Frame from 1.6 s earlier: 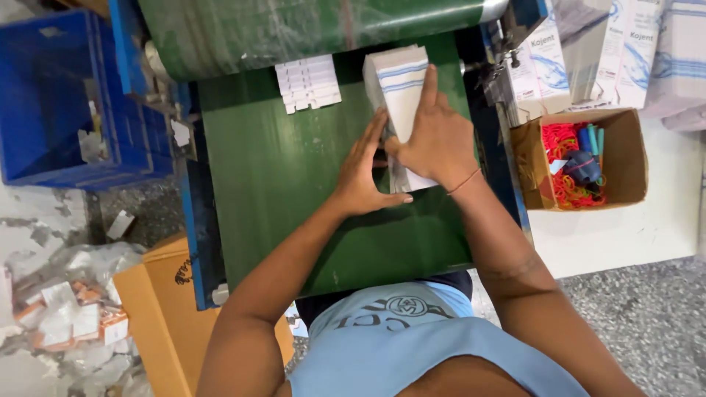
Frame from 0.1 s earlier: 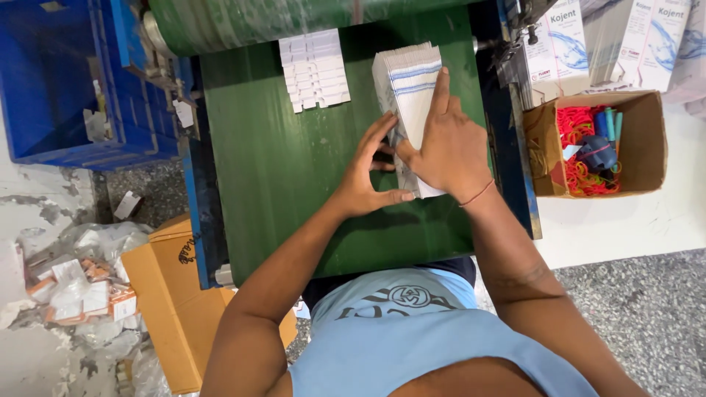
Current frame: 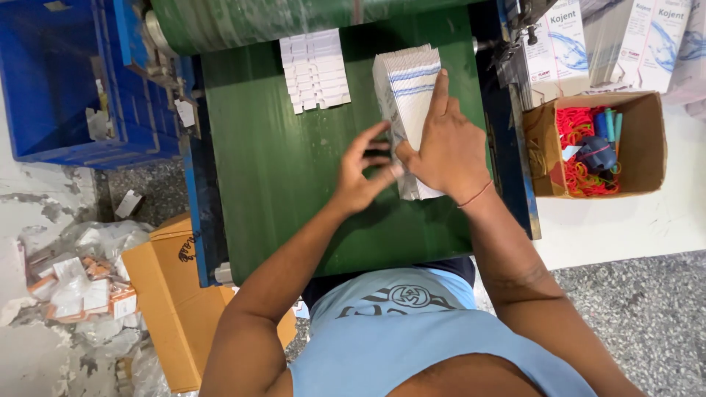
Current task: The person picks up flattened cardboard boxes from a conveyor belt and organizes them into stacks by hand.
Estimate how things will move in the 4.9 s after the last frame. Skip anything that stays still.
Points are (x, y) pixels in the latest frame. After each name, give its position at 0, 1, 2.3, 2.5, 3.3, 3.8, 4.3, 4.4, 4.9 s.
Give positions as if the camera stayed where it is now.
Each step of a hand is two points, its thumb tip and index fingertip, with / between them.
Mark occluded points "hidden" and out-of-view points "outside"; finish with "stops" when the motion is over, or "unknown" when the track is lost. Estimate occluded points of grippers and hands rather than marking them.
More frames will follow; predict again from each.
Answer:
stack of flattened white and blue cartons: (413, 117) (422, 112) (422, 95) (410, 95) (421, 99) (435, 90) (437, 96) (437, 95) (416, 98)
small bunch of flattened white cartons: (316, 69) (277, 140) hidden hidden hidden hidden hidden hidden hidden
small bunch of flattened white cartons: hidden (346, 62) (346, 62) (346, 62) (333, 147) hidden hidden hidden hidden
left hand: (396, 173)/(379, 124) (251, 184)/(246, 176) (421, 187)/(388, 95) (347, 133)/(337, 118) (323, 205)/(304, 178) (425, 180)/(409, 86) (423, 183)/(417, 85) (428, 180)/(413, 78) (359, 142)/(349, 125)
right hand: (403, 146)/(454, 70) (411, 144)/(465, 71) (402, 139)/(465, 51) (397, 135)/(457, 55) (411, 140)/(474, 65) (428, 178)/(454, 85) (425, 182)/(465, 79) (430, 177)/(471, 74) (401, 129)/(466, 56)

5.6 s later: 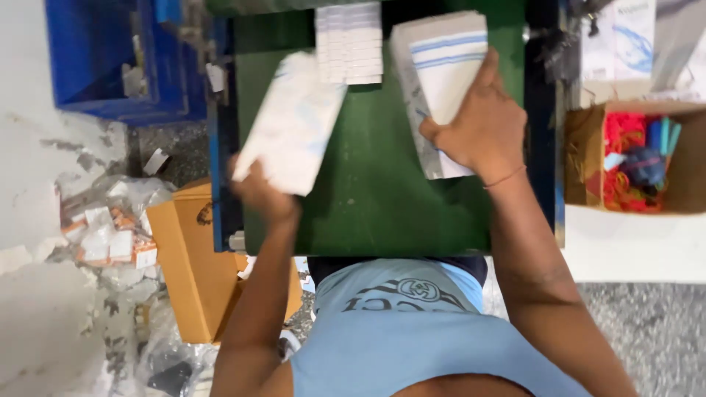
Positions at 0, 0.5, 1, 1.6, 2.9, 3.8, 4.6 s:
stack of flattened white and blue cartons: (441, 90) (453, 104) (463, 100) (457, 126) (606, 256) (585, 244) (607, 246)
small bunch of flattened white cartons: (291, 125) (451, 101) hidden hidden hidden hidden hidden
left hand: (257, 162)/(250, 151) (415, 189)/(406, 152) (436, 190)/(428, 85) (426, 154)/(402, 111) (604, 160)/(598, 163) (535, 206)/(543, 199) (628, 192)/outside
right hand: (428, 124)/(503, 51) (441, 178)/(513, 81) (454, 179)/(499, 87) (477, 150)/(517, 73) (601, 286)/(584, 249) (607, 288)/(578, 224) (580, 282)/(606, 209)

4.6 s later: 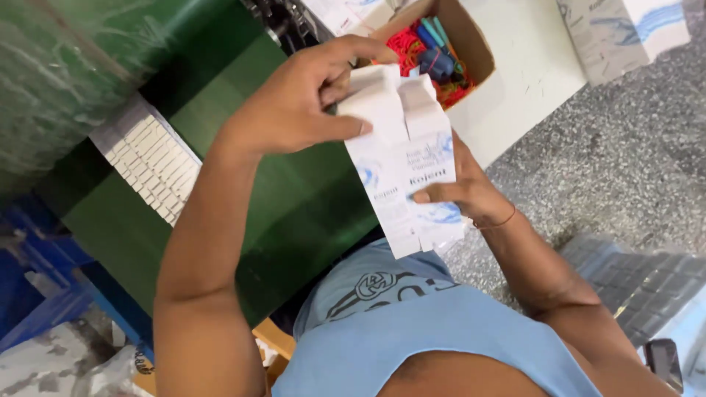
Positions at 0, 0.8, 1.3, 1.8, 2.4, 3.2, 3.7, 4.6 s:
stack of flattened white and blue cartons: (406, 163) (413, 140) (416, 114) (436, 102) (402, 119) (554, 37) (558, 24) outside
left hand: (359, 125)/(384, 57) (372, 135)/(377, 126) (380, 199)/(344, 166) (378, 196)/(371, 193) (421, 205)/(419, 161) (409, 240)/(412, 217) (416, 248)/(421, 229) (322, 212)/(321, 209)
right hand: (421, 200)/(412, 124) (420, 165)/(403, 128) (429, 114)/(400, 100) (443, 106)/(426, 87) (422, 218)/(466, 121) (550, 88)/(622, 33) (564, 74)/(627, 32) (345, 210)/(337, 192)

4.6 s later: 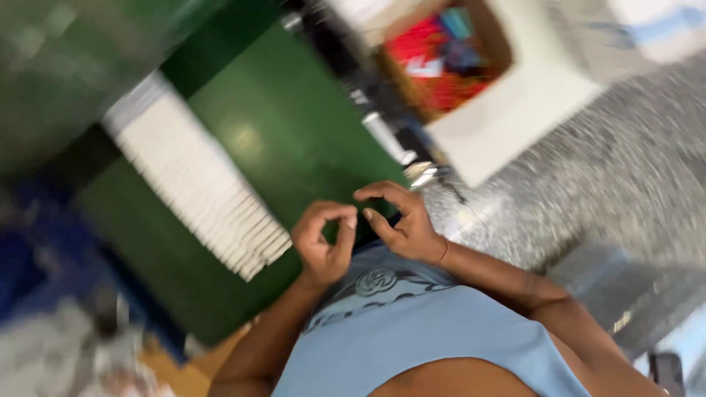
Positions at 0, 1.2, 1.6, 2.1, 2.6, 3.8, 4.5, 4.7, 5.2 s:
second stack of flattened white and blue cartons: (199, 179) (139, 165) (134, 162) (134, 167) (130, 169) (131, 180) (137, 184) (124, 165) (129, 166)
left hand: (348, 213)/(348, 210) (165, 172)/(142, 161) (171, 176)/(152, 160) (175, 185)/(136, 172) (171, 192)/(135, 174) (180, 210)/(143, 192) (179, 216)/(146, 195) (138, 167)/(128, 147) (160, 171)/(128, 153)
right hand: (369, 213)/(363, 194) (175, 170)/(174, 121) (177, 175)/(167, 127) (180, 183)/(172, 133) (180, 187)/(173, 138) (189, 205)/(184, 155) (193, 209)/(193, 156) (156, 179)/(142, 118) (162, 187)/(140, 136)

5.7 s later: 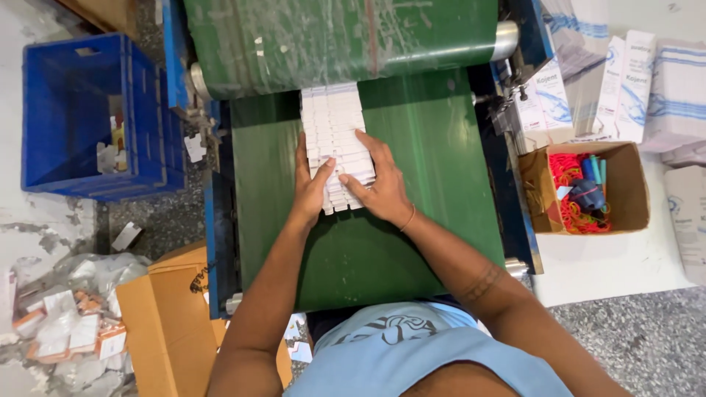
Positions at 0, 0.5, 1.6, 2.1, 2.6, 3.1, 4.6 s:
second stack of flattened white and blue cartons: (336, 147) (337, 147) (335, 150) (409, 222) (457, 129) (460, 117) (441, 134)
left hand: (330, 162)/(305, 135) (333, 163)/(306, 136) (332, 176)/(304, 147) (378, 288)/(384, 220) (447, 206)/(447, 135) (445, 190)/(442, 114) (440, 211)/(419, 136)
right hand: (343, 178)/(361, 132) (343, 181)/(361, 136) (333, 161)/(343, 111) (409, 269)/(435, 206) (447, 192)/(462, 125) (452, 190)/(460, 127) (430, 149)/(475, 92)

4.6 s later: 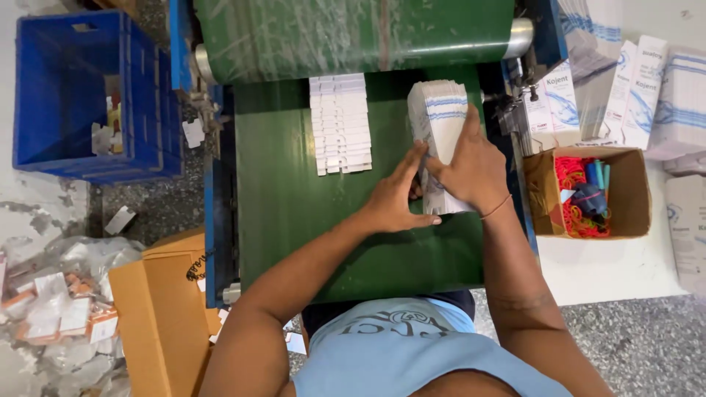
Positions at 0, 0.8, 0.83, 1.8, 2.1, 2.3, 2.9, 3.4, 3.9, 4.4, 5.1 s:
second stack of flattened white and blue cartons: (441, 143) (430, 135) (429, 135) (412, 135) (414, 138) (413, 143) (415, 149) (418, 155) (426, 147) (444, 146) (461, 125)
bunch of flattened white cartons: (340, 124) (340, 124) (340, 124) (352, 118) (357, 123) (355, 127) (355, 129) (359, 137) (360, 172) (372, 184) hidden
left hand: (437, 221)/(419, 144) (448, 213)/(412, 140) (448, 211)/(416, 141) (321, 115)/(329, 116) (343, 119)/(344, 121) (352, 135)/(348, 128) (340, 125)/(340, 122) (343, 134)/(338, 127) (341, 156)/(339, 144) (358, 218)/(351, 196) (457, 213)/(449, 124)
right hand: (430, 159)/(477, 103) (419, 161)/(461, 102) (417, 158)/(461, 99) (402, 157)/(447, 96) (403, 156)/(448, 98) (401, 160)/(444, 102) (403, 167)/(442, 111) (402, 174)/(447, 118) (419, 165)/(461, 108) (431, 160)/(486, 107) (457, 200)/(465, 128)

